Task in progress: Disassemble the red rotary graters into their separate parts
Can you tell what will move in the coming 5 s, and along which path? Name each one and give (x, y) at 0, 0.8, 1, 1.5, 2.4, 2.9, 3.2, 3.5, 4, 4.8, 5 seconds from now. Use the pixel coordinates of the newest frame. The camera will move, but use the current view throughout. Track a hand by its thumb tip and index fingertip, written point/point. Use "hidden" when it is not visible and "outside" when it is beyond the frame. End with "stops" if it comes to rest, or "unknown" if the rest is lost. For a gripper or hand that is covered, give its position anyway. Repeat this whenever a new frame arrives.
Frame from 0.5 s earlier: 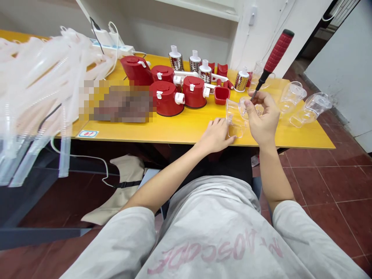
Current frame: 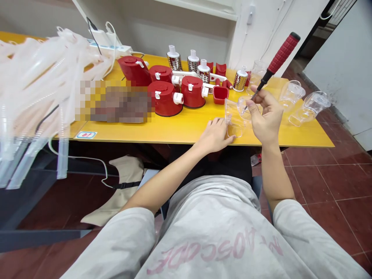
red-handled screwdriver: (271, 71) (274, 76) (272, 74) (272, 71) (271, 72) (274, 72) (276, 69) (281, 68) (281, 69) (277, 70) (281, 68)
left hand: (234, 136)/(230, 116) (234, 136)/(231, 117) (234, 136)/(232, 116) (235, 136)/(231, 117) (235, 136)/(232, 117) (235, 137)/(232, 117) (235, 137)/(232, 117) (235, 137)/(232, 117) (237, 139)/(233, 120) (242, 136)/(228, 101) (241, 133)/(226, 99)
right hand: (248, 101)/(249, 88) (247, 100)/(247, 93) (246, 100)/(248, 92) (251, 99)/(251, 84) (250, 101)/(250, 87) (253, 99)/(252, 82) (253, 100)/(254, 80) (255, 99)/(259, 77) (257, 100)/(260, 77) (255, 101)/(257, 81) (256, 100)/(258, 80)

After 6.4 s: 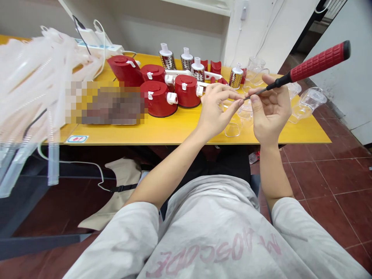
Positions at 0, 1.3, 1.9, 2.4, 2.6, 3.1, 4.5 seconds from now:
red-handled screwdriver: (294, 75) (291, 67) (275, 72) (276, 73) (278, 73) (278, 73) (292, 65)
left hand: (246, 100)/(242, 102) (254, 111)/(249, 94) (252, 112)/(249, 103) stops
right hand: (256, 99)/(262, 75) (265, 95)/(266, 76) (258, 99)/(257, 81) (257, 98)/(260, 77) (259, 98)/(260, 77) (259, 100)/(260, 77) (270, 92)/(282, 59)

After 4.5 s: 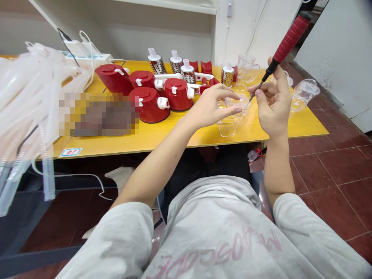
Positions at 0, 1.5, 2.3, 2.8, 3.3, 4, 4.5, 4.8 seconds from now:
red-handled screwdriver: (277, 59) (303, 61) (290, 62) (279, 65) (267, 65) (267, 67) (286, 64) (303, 65)
clear plastic grater housing: (232, 115) (234, 112) (234, 112) (237, 107) stops
left hand: (243, 111)/(240, 100) (214, 76)/(211, 74) (222, 101)/(217, 73) (244, 125)/(238, 95) (248, 123)/(243, 99) (248, 124)/(242, 100) (247, 128)/(240, 89) (247, 116)/(240, 97)
right hand: (258, 89)/(267, 53) (267, 91)/(287, 53) (266, 91)/(275, 61) (257, 90)/(262, 65) (254, 93)/(258, 66) (252, 93)/(256, 67) (260, 93)/(269, 60) (265, 95)/(281, 63)

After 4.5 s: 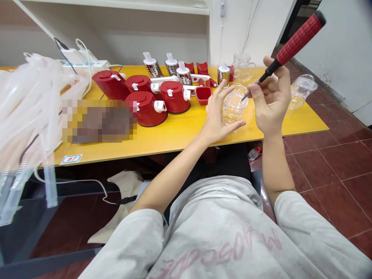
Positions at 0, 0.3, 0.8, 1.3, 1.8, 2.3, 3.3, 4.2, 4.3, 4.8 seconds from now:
red-handled screwdriver: (279, 60) (294, 60) (297, 60) (301, 60) (286, 60) (255, 72) (254, 72) (251, 74) stops
clear plastic grater housing: (234, 106) (234, 107) (234, 107) (234, 107) (231, 106) (218, 112) (220, 115) stops
left hand: (244, 128)/(235, 88) (243, 116)/(235, 96) (214, 86)/(208, 84) (211, 86)/(205, 83) (236, 116)/(222, 86) (219, 129)/(205, 94) (220, 133)/(206, 96) stops
right hand: (254, 91)/(262, 58) (258, 93)/(273, 60) (258, 93)/(272, 56) (264, 90)/(281, 56) (261, 87)/(271, 57) (239, 95)/(239, 69) (237, 96)/(239, 70) (237, 96)/(235, 69) stops

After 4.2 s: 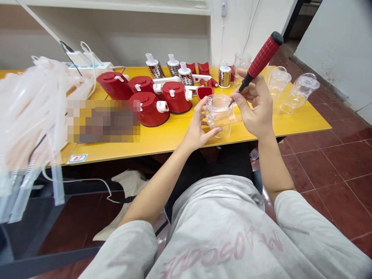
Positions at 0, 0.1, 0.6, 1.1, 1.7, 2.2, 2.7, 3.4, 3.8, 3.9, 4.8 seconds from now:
red-handled screwdriver: (252, 74) (251, 73) (251, 74) (251, 74) (251, 73) (250, 69) (250, 71) (246, 68) (248, 66) stops
right hand: (238, 96)/(236, 68) (237, 95)/(236, 69) (238, 97)/(236, 69) (238, 95)/(231, 71) (239, 94)/(230, 71) (240, 94)/(233, 66) (238, 94)/(239, 58) (233, 96)/(228, 73) (234, 94)/(229, 74) (234, 94)/(228, 74) (234, 94)/(230, 70)

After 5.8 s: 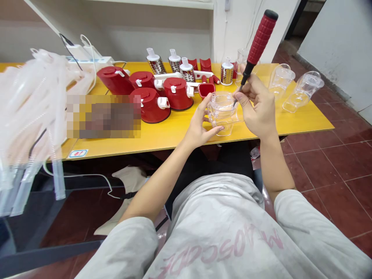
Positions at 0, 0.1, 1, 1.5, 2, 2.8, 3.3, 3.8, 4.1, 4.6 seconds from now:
red-handled screwdriver: (251, 63) (250, 62) (253, 62) (270, 58) (279, 57) (266, 62) (274, 60) (304, 50) (296, 56) (293, 57)
clear plastic grater housing: (223, 112) (223, 112) (223, 113) (223, 112) (236, 106) (236, 106) (236, 106) (236, 106) (236, 106) (232, 107)
left hand: (222, 132)/(209, 95) (222, 132)/(209, 95) (222, 132)/(208, 95) (224, 131)/(209, 94) (238, 127)/(220, 88) (234, 112)/(229, 110) (214, 95)/(210, 98) unknown
right hand: (236, 90)/(233, 68) (236, 91)/(234, 65) (239, 92)/(241, 60) (248, 89)/(257, 45) (250, 91)/(262, 47) (242, 96)/(252, 57) (248, 95)/(258, 53) (266, 83)/(286, 42) (264, 83)/(277, 50) (264, 88)/(273, 54)

